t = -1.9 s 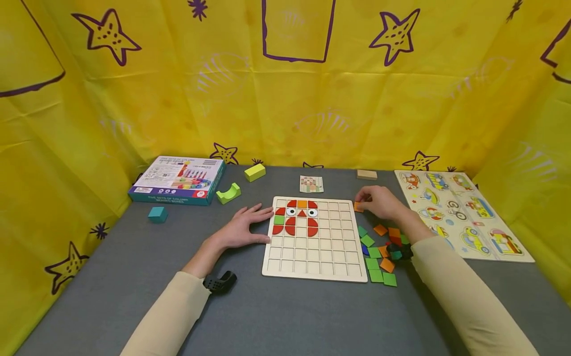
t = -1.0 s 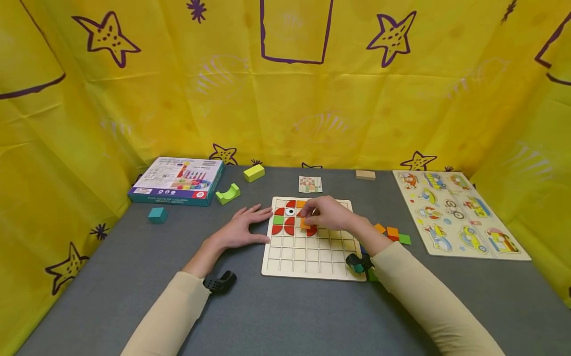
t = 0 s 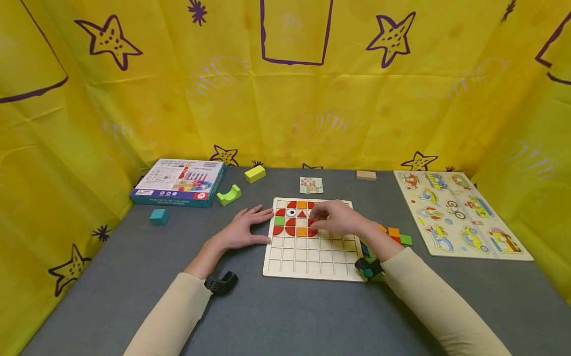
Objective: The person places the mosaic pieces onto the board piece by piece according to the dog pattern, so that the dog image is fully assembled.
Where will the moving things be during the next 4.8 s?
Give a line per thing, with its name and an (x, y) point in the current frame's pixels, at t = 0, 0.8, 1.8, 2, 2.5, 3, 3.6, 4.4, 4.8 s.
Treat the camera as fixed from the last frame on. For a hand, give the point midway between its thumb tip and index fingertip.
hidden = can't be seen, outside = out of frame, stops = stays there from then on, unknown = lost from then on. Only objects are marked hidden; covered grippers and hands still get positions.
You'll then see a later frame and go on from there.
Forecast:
green square tile: (367, 241) (367, 241) (369, 241) (365, 237) (323, 235) (300, 240) stops
right hand: (308, 226) (362, 238) (365, 241) (362, 236) (319, 233) (295, 239) (298, 239) (354, 230) (368, 244)

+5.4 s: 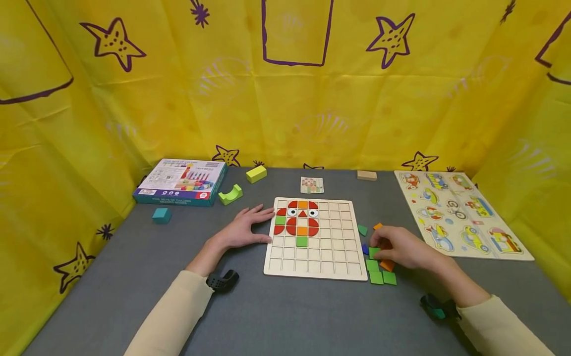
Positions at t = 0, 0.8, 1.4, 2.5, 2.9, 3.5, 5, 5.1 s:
green square tile: (374, 253) (321, 242) (302, 250) stops
green square tile: (372, 265) (372, 265) (372, 265) (372, 265) (372, 265) (372, 265) (301, 263) (301, 264)
right hand: (371, 255) (317, 242) (297, 250) (343, 230) (362, 243) (367, 269) (296, 264) (295, 265)

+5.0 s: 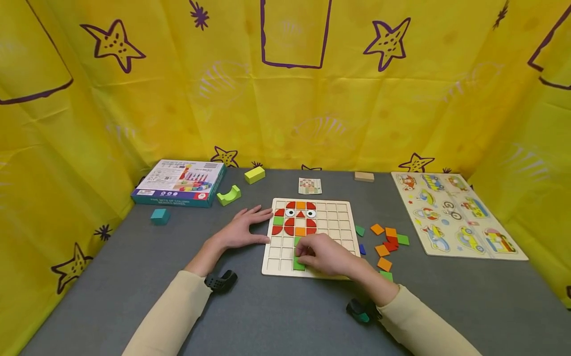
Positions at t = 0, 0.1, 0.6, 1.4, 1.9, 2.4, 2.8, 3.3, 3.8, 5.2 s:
orange square tile: (377, 229) (377, 229) (377, 229) (377, 229) (377, 229) (375, 230) (353, 233) (319, 240) (312, 242) (312, 242)
right hand: (294, 263) (293, 265) (295, 265) (354, 235) (373, 228) (371, 230) (348, 232) (315, 242) (306, 243) (385, 228)

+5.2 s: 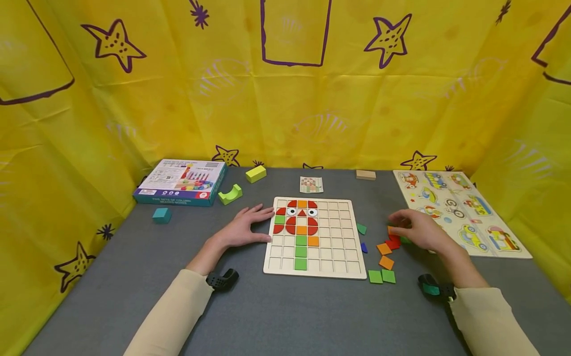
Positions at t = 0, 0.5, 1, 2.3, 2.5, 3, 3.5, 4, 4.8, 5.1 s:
orange square tile: (392, 230) (393, 230) (374, 229) (313, 253) stops
orange square tile: (384, 248) (384, 248) (384, 248) (384, 248) (384, 248) (384, 248) (383, 248) (384, 249) (342, 240) (326, 239)
right hand: (387, 227) (387, 231) (372, 226) (308, 252) (317, 248) (361, 238) (378, 250) (378, 249) (337, 239) (322, 237)

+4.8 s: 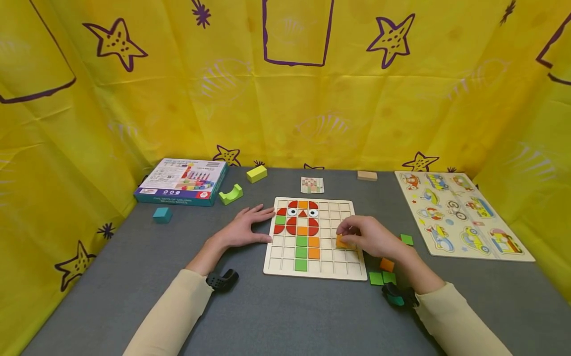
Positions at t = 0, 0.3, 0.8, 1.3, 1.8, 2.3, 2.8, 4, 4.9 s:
orange square tile: (343, 241) (327, 240) stops
orange square tile: (387, 264) (387, 264) (387, 264) (387, 264) (387, 264) (386, 263) (386, 264) (327, 253) (326, 254)
right hand: (338, 240) (323, 238) (321, 242) (343, 242) (374, 256) (378, 265) (380, 267) (319, 253) (344, 232)

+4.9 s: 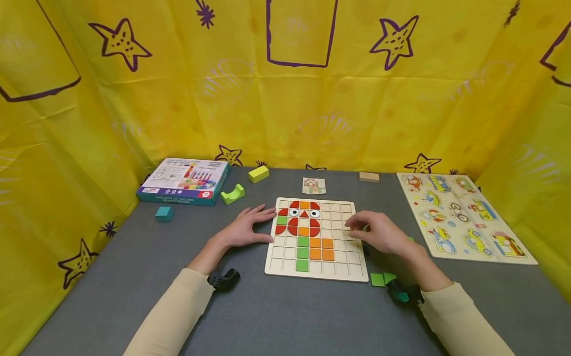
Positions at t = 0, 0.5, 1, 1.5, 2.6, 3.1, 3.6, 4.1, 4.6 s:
teal tile with a cut corner: (363, 231) (363, 230) (363, 231) (359, 228) (339, 242) stops
right hand: (346, 233) (361, 229) (362, 233) (358, 229) (333, 240) (332, 243) (333, 244) (350, 246) (369, 269)

